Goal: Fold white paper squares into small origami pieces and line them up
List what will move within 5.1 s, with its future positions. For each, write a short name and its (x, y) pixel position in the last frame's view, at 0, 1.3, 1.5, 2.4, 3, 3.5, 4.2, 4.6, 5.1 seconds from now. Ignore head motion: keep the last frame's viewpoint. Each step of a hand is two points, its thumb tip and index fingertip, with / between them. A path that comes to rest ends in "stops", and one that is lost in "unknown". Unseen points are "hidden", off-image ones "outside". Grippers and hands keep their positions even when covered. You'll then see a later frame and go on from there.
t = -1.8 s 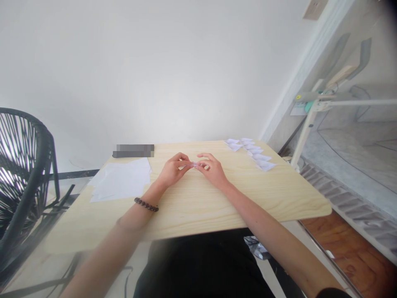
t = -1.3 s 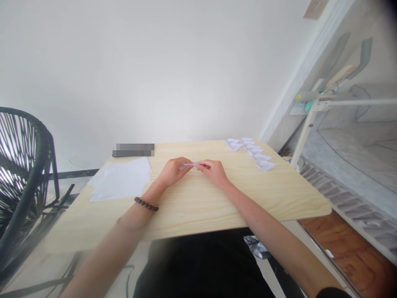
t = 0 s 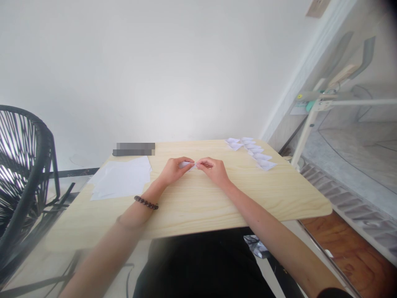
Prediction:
folded white origami paper: (189, 164) (182, 174) (181, 174) (184, 174) (184, 174) (194, 155) (195, 156) (194, 159) (195, 162)
left hand: (193, 165)/(194, 164) (191, 164)/(192, 170) (192, 166)/(192, 170) (194, 169)/(193, 171) (193, 169)/(193, 172) (188, 160)/(188, 161) (188, 162)/(190, 165) stops
right hand: (199, 165)/(198, 164) (197, 169)/(192, 168) (197, 169)/(193, 168) (199, 172)/(197, 177) (199, 171)/(197, 177) (208, 159)/(206, 163) (206, 157)/(204, 160) (205, 159)/(201, 160) (204, 160)/(200, 163)

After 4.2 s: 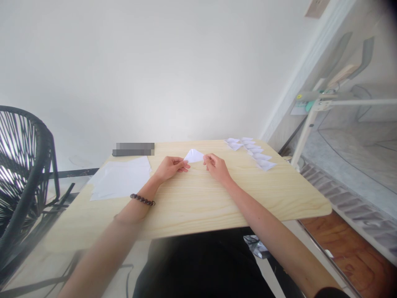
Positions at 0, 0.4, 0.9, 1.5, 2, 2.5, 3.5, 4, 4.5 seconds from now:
folded white origami paper: (194, 156) (194, 159) (194, 162) (194, 161) (193, 163) (191, 166) stops
right hand: (206, 158)/(203, 161) (204, 159)/(200, 160) (203, 160)/(199, 164) (204, 160)/(201, 164) (203, 161)/(200, 167) (201, 163)/(199, 170) (200, 164)/(200, 171) (201, 162)/(200, 168) (202, 162)/(203, 171)

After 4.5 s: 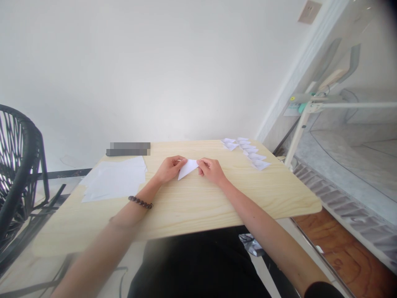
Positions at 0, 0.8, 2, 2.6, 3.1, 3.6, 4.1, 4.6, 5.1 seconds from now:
folded white origami paper: (188, 167) (189, 168) (191, 163) (191, 163) (191, 163) (190, 163) (190, 163) (193, 164) (198, 168)
right hand: (199, 162)/(200, 171) (199, 161)/(201, 172) (201, 162)/(202, 167) (197, 165)/(197, 168) (198, 165)/(197, 167) (198, 165)/(197, 167) (196, 167)/(196, 169) (199, 166)/(198, 167) (199, 170)/(201, 172)

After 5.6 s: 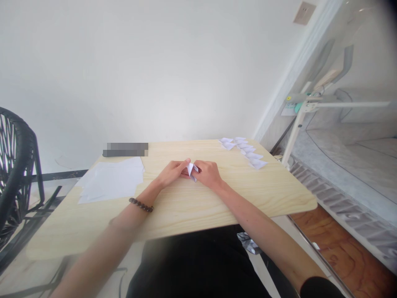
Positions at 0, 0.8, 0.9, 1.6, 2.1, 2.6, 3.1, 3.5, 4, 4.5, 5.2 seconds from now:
left hand: (190, 161)/(196, 170) (187, 162)/(190, 162) (187, 161)/(190, 160) (186, 161)/(189, 159) (186, 161)/(188, 160) (187, 160)/(188, 158) (188, 162)/(188, 160) (187, 160)/(188, 155) (188, 162)/(191, 162) (193, 172)/(194, 170) (193, 173)/(193, 177)
right hand: (192, 168)/(195, 172) (198, 165)/(195, 164) (199, 162)/(196, 166) (193, 164)/(194, 170) (193, 164)/(196, 171) (193, 163)/(196, 171) (192, 165)/(195, 173) (195, 162)/(199, 171) (197, 160)/(199, 168) (197, 161)/(201, 170) (195, 163)/(194, 166)

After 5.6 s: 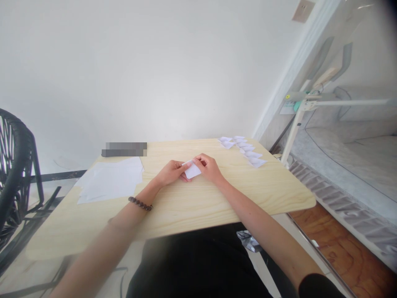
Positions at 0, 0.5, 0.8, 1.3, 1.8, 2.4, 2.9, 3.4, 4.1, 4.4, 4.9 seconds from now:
folded white origami paper: (192, 170) (191, 169) (188, 163) (185, 159) (185, 165) (185, 168) (185, 169) (188, 162) (186, 160) (189, 158) (189, 162)
left hand: (192, 166)/(193, 174) (193, 170)/(194, 172) (191, 167)/(191, 166) (189, 166)/(188, 162) (187, 159)/(188, 160) (184, 159)/(186, 160) (186, 161)/(188, 160) (184, 158)/(188, 158) (189, 167)/(189, 163) (190, 169)/(187, 152) (187, 166)/(188, 160)

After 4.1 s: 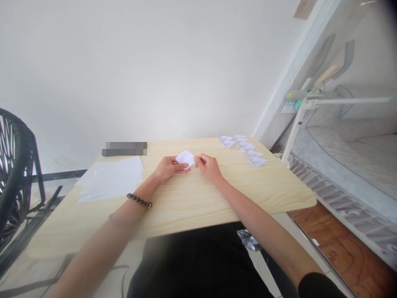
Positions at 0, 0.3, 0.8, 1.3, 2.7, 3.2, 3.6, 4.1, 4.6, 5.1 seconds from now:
folded white origami paper: (185, 159) (189, 157) (189, 162) (187, 158) (189, 159) (189, 160) (187, 165) stops
left hand: (189, 166)/(189, 162) (189, 169)/(187, 151) (187, 165)/(188, 160) (186, 161)/(186, 156) (186, 158)/(185, 158) (186, 159)/(183, 154) (187, 162)/(189, 161) (186, 159)/(188, 161) (187, 162)/(189, 162) (185, 159)/(188, 159)
right hand: (196, 158)/(196, 165) (199, 157)/(199, 165) (198, 159)/(196, 159) (196, 162)/(193, 159) (196, 157)/(196, 159) (196, 158)/(199, 154) (193, 161)/(193, 159) (193, 162)/(192, 167) stops

